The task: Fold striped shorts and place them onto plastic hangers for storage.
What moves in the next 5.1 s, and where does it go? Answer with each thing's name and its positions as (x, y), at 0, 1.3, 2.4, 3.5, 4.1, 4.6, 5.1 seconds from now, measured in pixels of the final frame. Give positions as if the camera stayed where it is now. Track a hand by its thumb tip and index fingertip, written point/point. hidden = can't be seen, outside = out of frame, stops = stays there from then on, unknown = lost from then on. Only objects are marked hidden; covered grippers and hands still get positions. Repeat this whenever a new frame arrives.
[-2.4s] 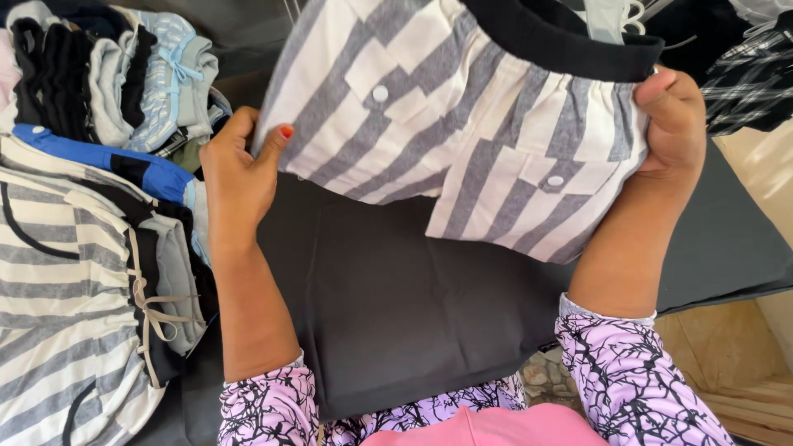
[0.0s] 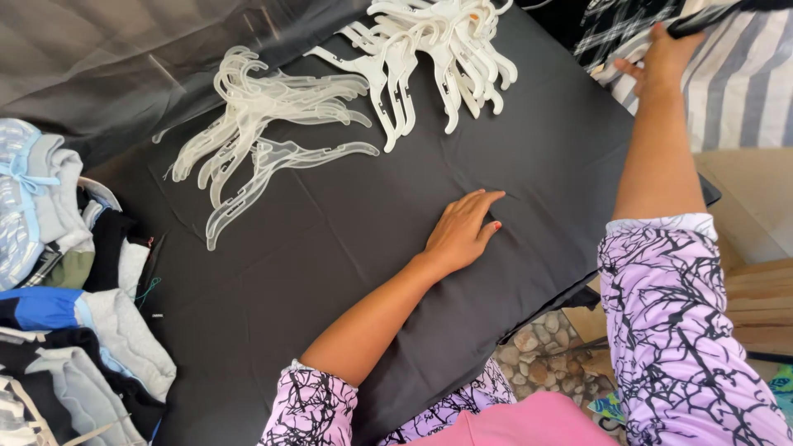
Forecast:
striped shorts with button pockets on a hanger: (734, 81) (635, 58) stops
white plastic hanger: (401, 53) (389, 58) (386, 76) (730, 0) (733, 3) hidden hidden
right hand: (661, 36)/(680, 28) (379, 116)/(381, 98) (451, 100)/(442, 95) (699, 71)/(701, 39) (754, 19)/outside unknown

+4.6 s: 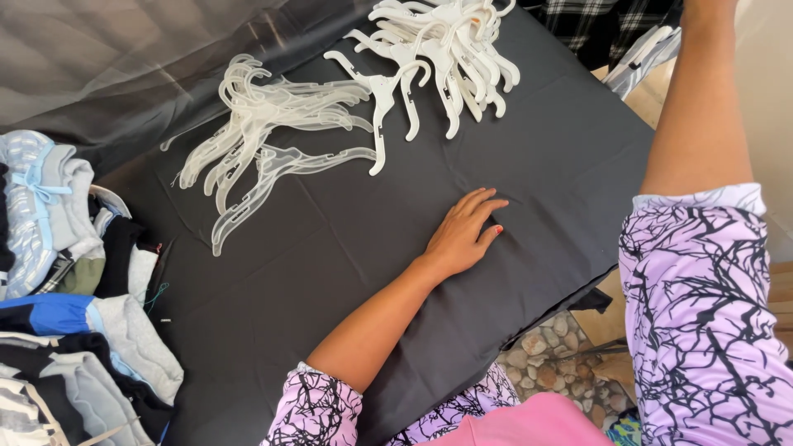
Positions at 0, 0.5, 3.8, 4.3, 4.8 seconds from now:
striped shorts with button pockets on a hanger: (642, 59) (642, 59) hidden hidden (597, 22)

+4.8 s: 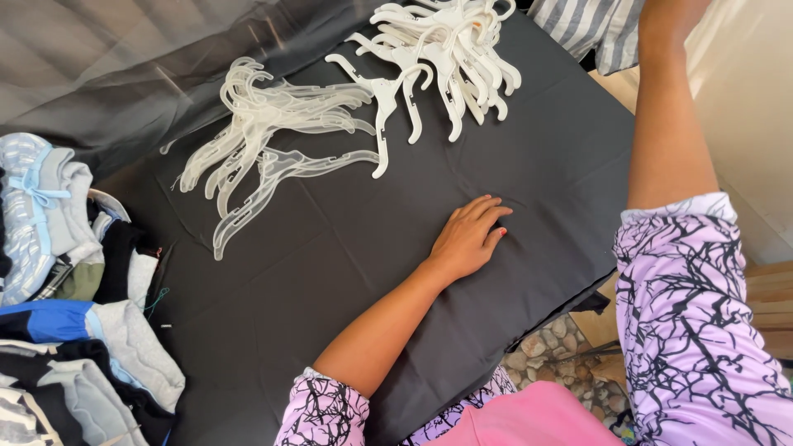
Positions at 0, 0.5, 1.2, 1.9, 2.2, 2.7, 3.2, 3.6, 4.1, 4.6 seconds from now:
striped shorts with drawstring: (17, 421) (17, 421) (17, 421) (17, 421) (17, 421) (17, 421) outside outside (210, 346) (307, 307)
left hand: (502, 230)/(509, 212) (501, 228)/(510, 212) (499, 232)/(506, 216) (404, 254)/(397, 249) (312, 260)/(311, 261) (25, 399)/(49, 372) (7, 425)/(25, 411) outside/(24, 351) outside (149, 255)/(105, 210)
right hand: (687, 22)/outside (670, 42)/outside (454, 98)/(463, 65) (366, 180)/(357, 175) (338, 201)/(328, 201) (340, 206)/(330, 209) (337, 207)/(327, 210) (309, 317)/(275, 257) (360, 202)/(361, 129) (368, 154)/(337, 99)

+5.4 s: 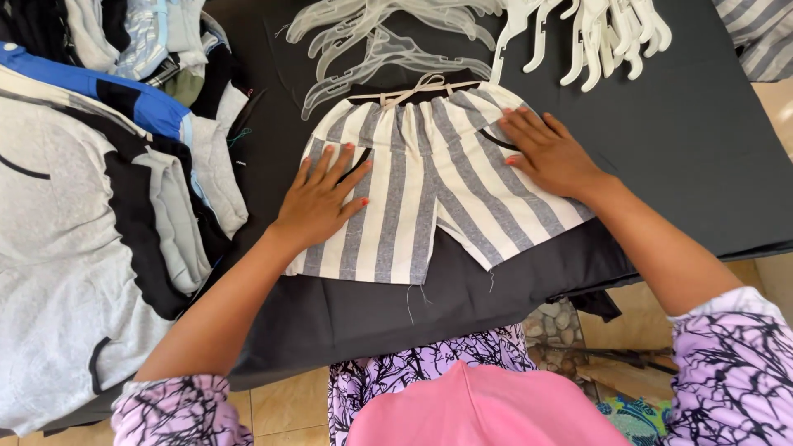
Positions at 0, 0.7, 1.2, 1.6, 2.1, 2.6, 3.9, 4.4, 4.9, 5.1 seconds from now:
left hand: (366, 202)/(367, 165) (356, 228)/(344, 188) (431, 180)/(422, 136) (376, 189)/(371, 155) (402, 239)/(403, 201) (404, 194)/(393, 152) (389, 102)/(392, 100) (353, 81)/(363, 86) (286, 79)/(294, 74) (281, 78)/(290, 74)
right hand: (505, 160)/(501, 124) (517, 177)/(529, 141) (428, 150)/(430, 108) (501, 148)/(507, 112) (483, 200)/(479, 161) (471, 149)/(489, 107) (447, 77)/(442, 71) (453, 75)/(442, 69) (441, 82)/(426, 78) (433, 89)/(422, 92)

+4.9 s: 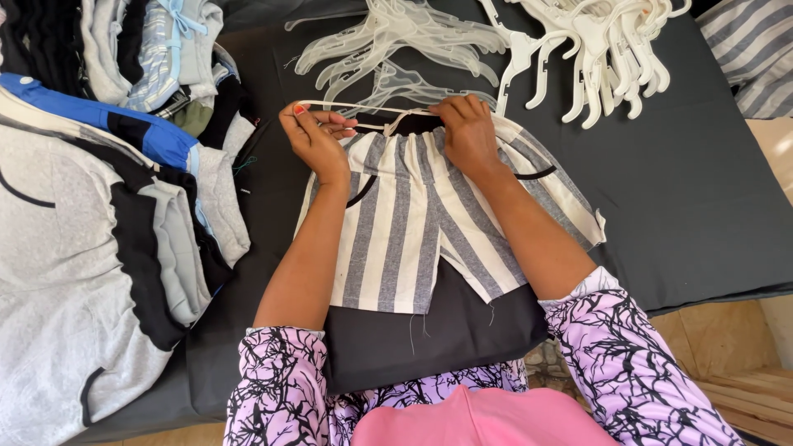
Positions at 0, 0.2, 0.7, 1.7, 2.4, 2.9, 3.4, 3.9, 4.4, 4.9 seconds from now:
left hand: (295, 110)/(304, 105) (291, 109)/(300, 105) (309, 108)/(320, 106) (354, 100)/(309, 72) (385, 133)/(398, 112) (356, 91)/(366, 86) (417, 197)/(424, 140) (440, 186)/(421, 137) (373, 217)/(379, 177) (415, 260)/(424, 222)
right hand: (445, 116)/(430, 111) (437, 121)/(427, 124) (431, 130)/(417, 106) (504, 96)/(514, 59) (471, 82)/(475, 88) (603, 33)/(577, 41) (516, 62)/(505, 71) (416, 165)/(413, 126) (491, 187)/(484, 151) (451, 244)/(441, 203)

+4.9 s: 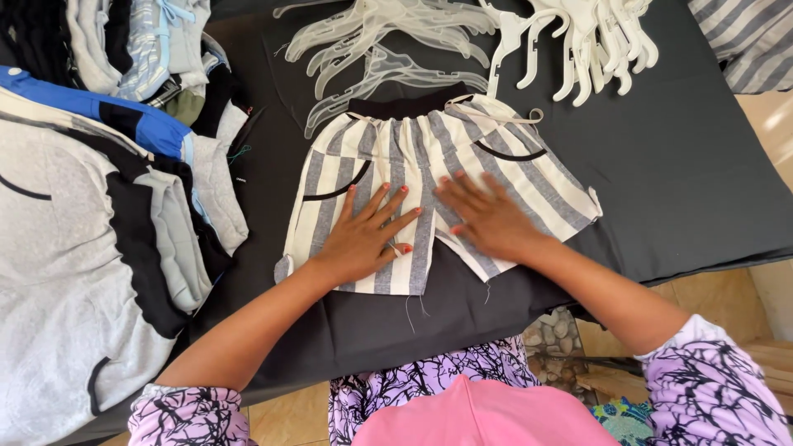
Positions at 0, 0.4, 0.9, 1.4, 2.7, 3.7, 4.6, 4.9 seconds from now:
striped shorts with drawstring: (430, 192) (430, 192) (429, 208) (388, 212) (427, 206) (424, 188) stops
left hand: (411, 250)/(419, 211) (412, 247)/(418, 209) (366, 179)/(384, 168) (342, 215)/(332, 182) (444, 135)/(465, 125) (423, 190)/(405, 144) (434, 186)/(401, 164) (372, 179)/(359, 147)
right hand: (447, 233)/(436, 191) (553, 188)/(568, 178) (488, 161)/(487, 138) (394, 264)/(378, 207) (476, 214)/(488, 200) (414, 167)/(410, 130) (427, 205)/(424, 195) (434, 209)/(434, 173)

